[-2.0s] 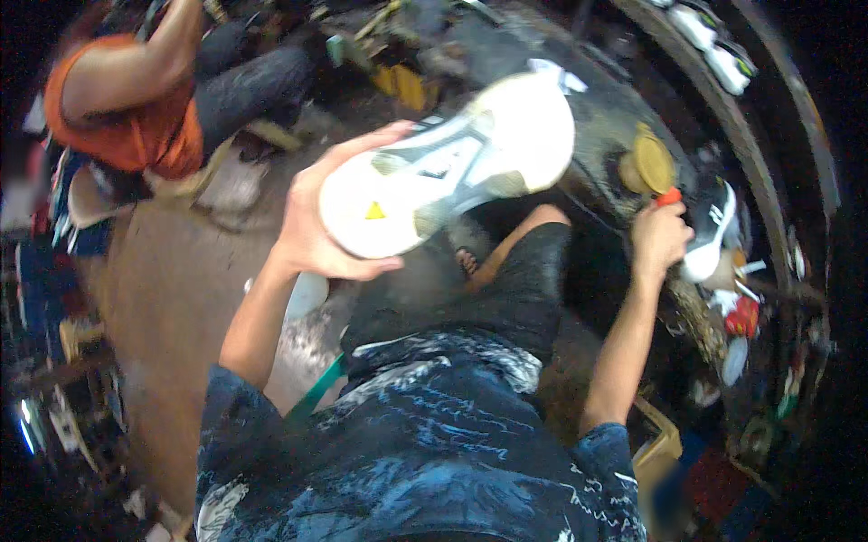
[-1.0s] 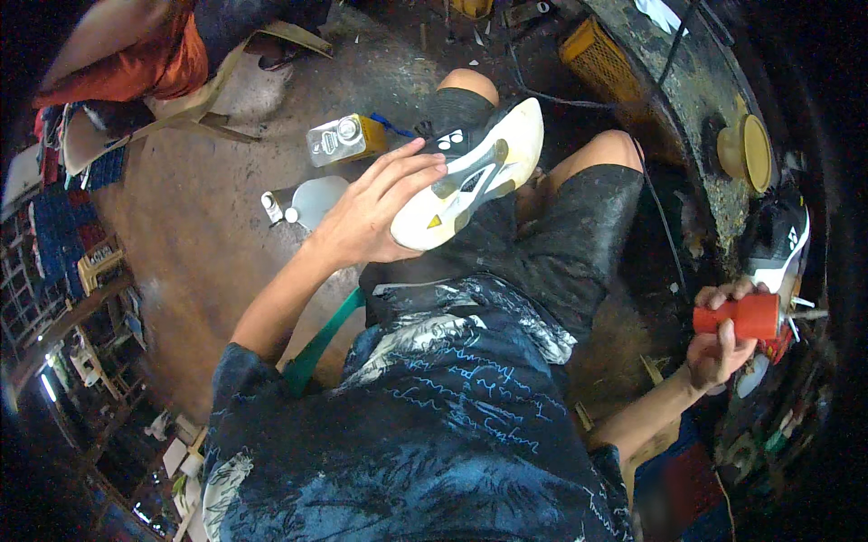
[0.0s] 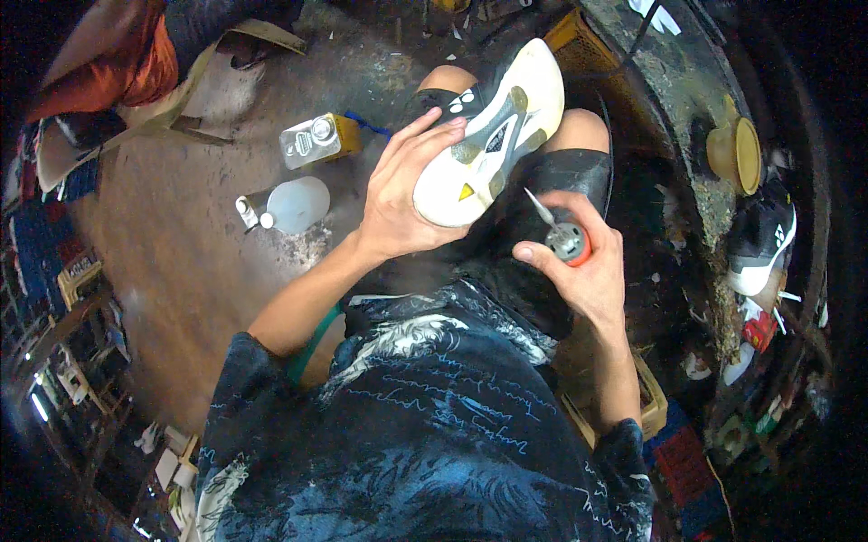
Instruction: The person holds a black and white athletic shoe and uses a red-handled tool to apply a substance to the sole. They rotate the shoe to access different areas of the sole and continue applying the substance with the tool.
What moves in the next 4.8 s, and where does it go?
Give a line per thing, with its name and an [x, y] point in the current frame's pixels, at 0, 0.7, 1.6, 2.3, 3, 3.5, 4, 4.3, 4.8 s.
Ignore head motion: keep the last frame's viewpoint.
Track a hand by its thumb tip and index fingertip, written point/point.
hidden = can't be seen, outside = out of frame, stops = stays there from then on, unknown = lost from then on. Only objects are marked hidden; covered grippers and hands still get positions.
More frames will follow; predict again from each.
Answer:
black and white athletic shoe: [491, 133] [450, 140] [447, 141] [452, 140] [452, 139] [455, 140] [469, 115] stops
red-handled tool with metal tip: [570, 244] [505, 221] [502, 215] [498, 220] [502, 220] [504, 224] [579, 222] [566, 219] [559, 211]
left hand: [466, 211]/[464, 132] [413, 214]/[430, 135] [410, 216]/[429, 137] [413, 217]/[438, 143] [426, 214]/[437, 131] [423, 213]/[439, 137] [461, 188]/[472, 130] [469, 187]/[486, 137] [468, 185]/[484, 141]
right hand: [518, 252]/[543, 212] [452, 224]/[468, 169] [448, 208]/[467, 159] [446, 221]/[467, 166] [449, 218]/[466, 164] [454, 229]/[466, 174] [526, 225]/[554, 159] [518, 220]/[547, 167] [506, 214]/[533, 162]

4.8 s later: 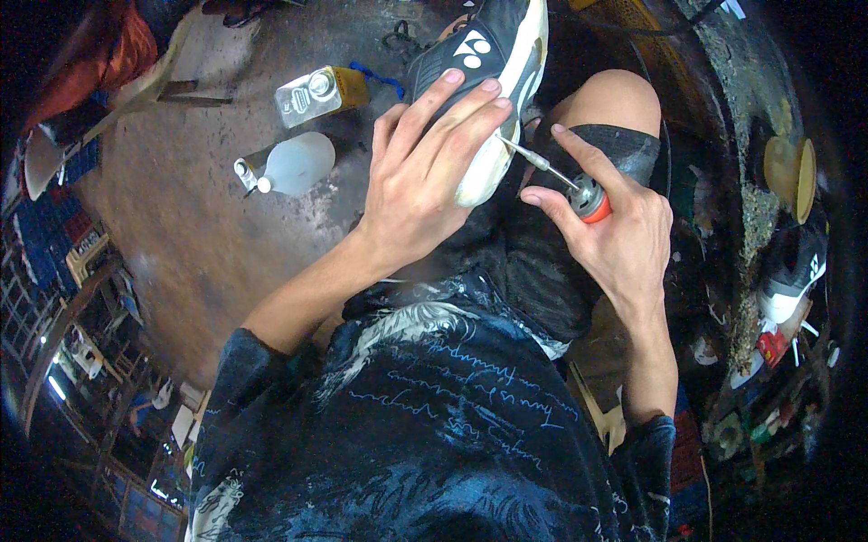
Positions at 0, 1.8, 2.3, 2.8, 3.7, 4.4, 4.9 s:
left hand: [482, 159]/[504, 109] [495, 163]/[508, 92] [481, 154]/[509, 99] [477, 152]/[511, 100] [491, 153]/[519, 92] [482, 145]/[518, 92] [480, 141]/[520, 93]
right hand: [527, 198]/[563, 137] [518, 204]/[552, 140] [521, 212]/[558, 147] [518, 213]/[556, 149] [522, 210]/[556, 150] stops

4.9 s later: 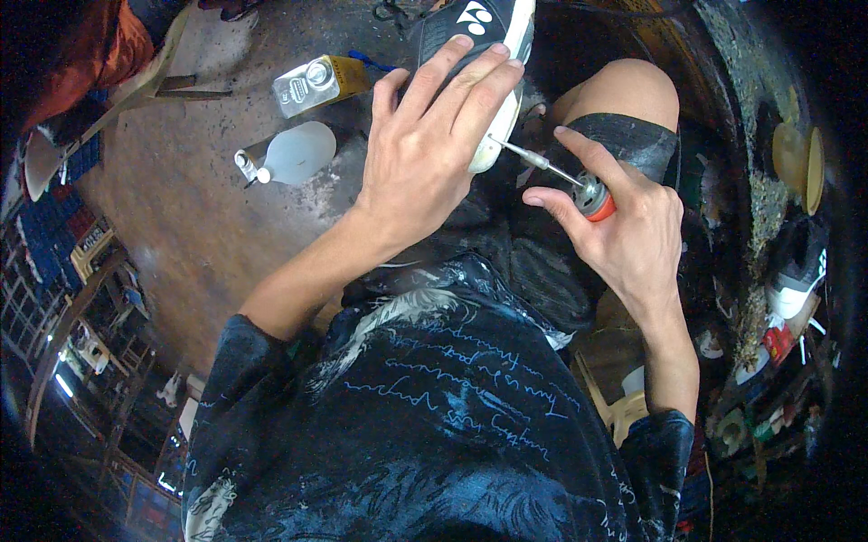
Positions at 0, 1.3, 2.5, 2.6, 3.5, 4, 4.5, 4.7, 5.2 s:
black and white athletic shoe: [486, 41] [491, 37] [494, 37] [492, 36] [493, 37] [494, 36] [500, 34] [499, 35] [509, 34]
red-handled tool with metal tip: [593, 199] [601, 195] [591, 202] [603, 194] [598, 193] [590, 202] [583, 206] [587, 205] [623, 180]
left hand: [476, 123]/[517, 73] [472, 124]/[519, 61] [481, 125]/[524, 63] [478, 123]/[523, 61] [470, 125]/[522, 69] [475, 123]/[524, 63] [475, 121]/[527, 59] [473, 121]/[527, 60] [483, 119]/[552, 24]
right hand: [525, 196]/[564, 135] [530, 189]/[572, 135] [526, 196]/[566, 139] [530, 188]/[570, 134] [526, 188]/[569, 141] [524, 195]/[566, 141] [525, 198]/[566, 142] [524, 195]/[569, 137] [555, 173]/[589, 113]

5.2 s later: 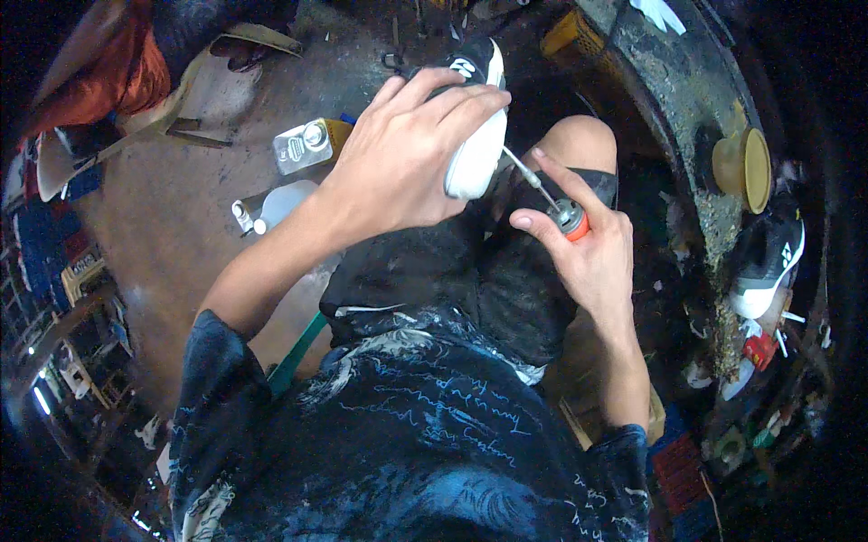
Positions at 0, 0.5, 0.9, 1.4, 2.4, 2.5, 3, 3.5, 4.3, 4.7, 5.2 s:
black and white athletic shoe: [471, 108] [297, 161] [444, 147] [482, 153] [472, 151] stops
red-handled tool with metal tip: [571, 221] [602, 214] [575, 247] [566, 240] [562, 244] [560, 246] [560, 244] [551, 253] [561, 247] [561, 234] [551, 246]
left hand: [452, 181]/[503, 97] [257, 288]/[211, 129] [436, 211]/[467, 124] [463, 207]/[511, 138] [451, 202]/[497, 138] [450, 201]/[496, 137] [449, 200]/[494, 139] [448, 199]/[491, 138] [444, 195]/[492, 131] [448, 204]/[492, 139] [450, 204]/[496, 140]
right hand: [511, 221]/[541, 168] [554, 198]/[568, 171] [511, 247]/[552, 177] [510, 234]/[546, 189] [501, 236]/[541, 198] [503, 243]/[541, 204] [501, 237]/[541, 204] [493, 251]/[533, 210] [497, 246]/[530, 199] [499, 233]/[532, 191] [494, 249]/[524, 204]

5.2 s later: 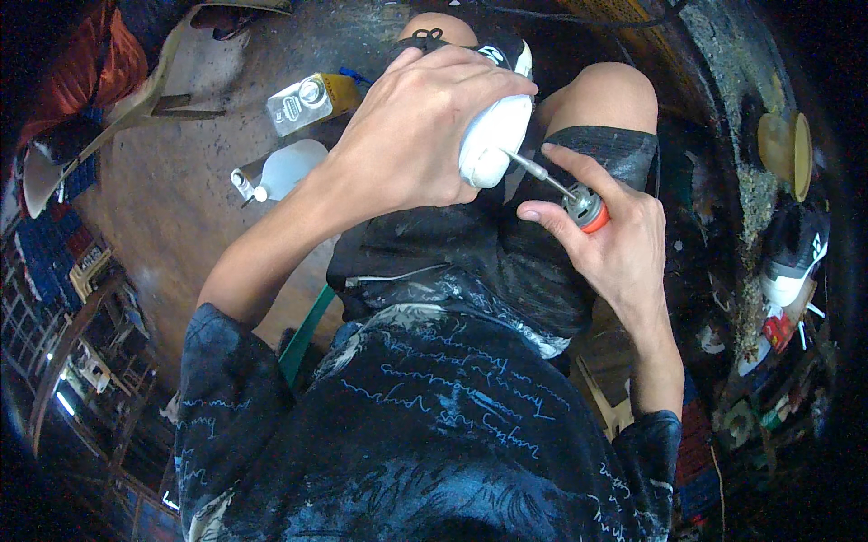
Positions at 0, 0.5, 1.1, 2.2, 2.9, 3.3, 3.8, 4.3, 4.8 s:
right hand: [523, 212]/[555, 161] [525, 205]/[559, 156] [516, 212]/[551, 159] [519, 219]/[557, 163] [537, 203]/[573, 159] [536, 205]/[572, 167] [517, 214]/[560, 164] [527, 200]/[565, 161] [527, 212]/[564, 169]

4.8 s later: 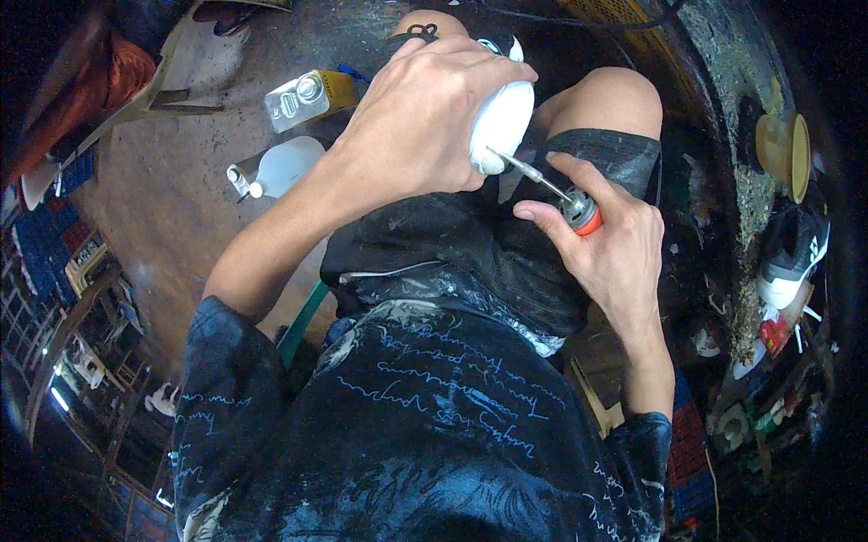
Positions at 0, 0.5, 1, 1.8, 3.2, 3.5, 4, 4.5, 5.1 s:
black and white athletic shoe: [495, 92] [493, 96] [485, 90] [428, 251] [376, 344] [376, 344] [376, 344] [376, 344] [394, 338]
red-handled tool with metal tip: [582, 213] [578, 219] [605, 200] [683, 165] [504, 168] [484, 158] [555, 158] [765, 177] [593, 221]
left hand: [475, 146]/[522, 76] [472, 146]/[523, 79] [467, 151]/[517, 70] [471, 287]/[479, 217] outside outside [147, 17]/[164, 16] [301, 23]/[260, 8] [468, 311]/[464, 210]
right hand: [522, 210]/[560, 168] [514, 213]/[558, 167] [536, 195]/[571, 163] [652, 215]/[703, 85] [462, 205]/[499, 22] [448, 202]/[473, 13] [506, 189]/[550, 19] [717, 185]/[785, 112] [556, 240]/[592, 154]

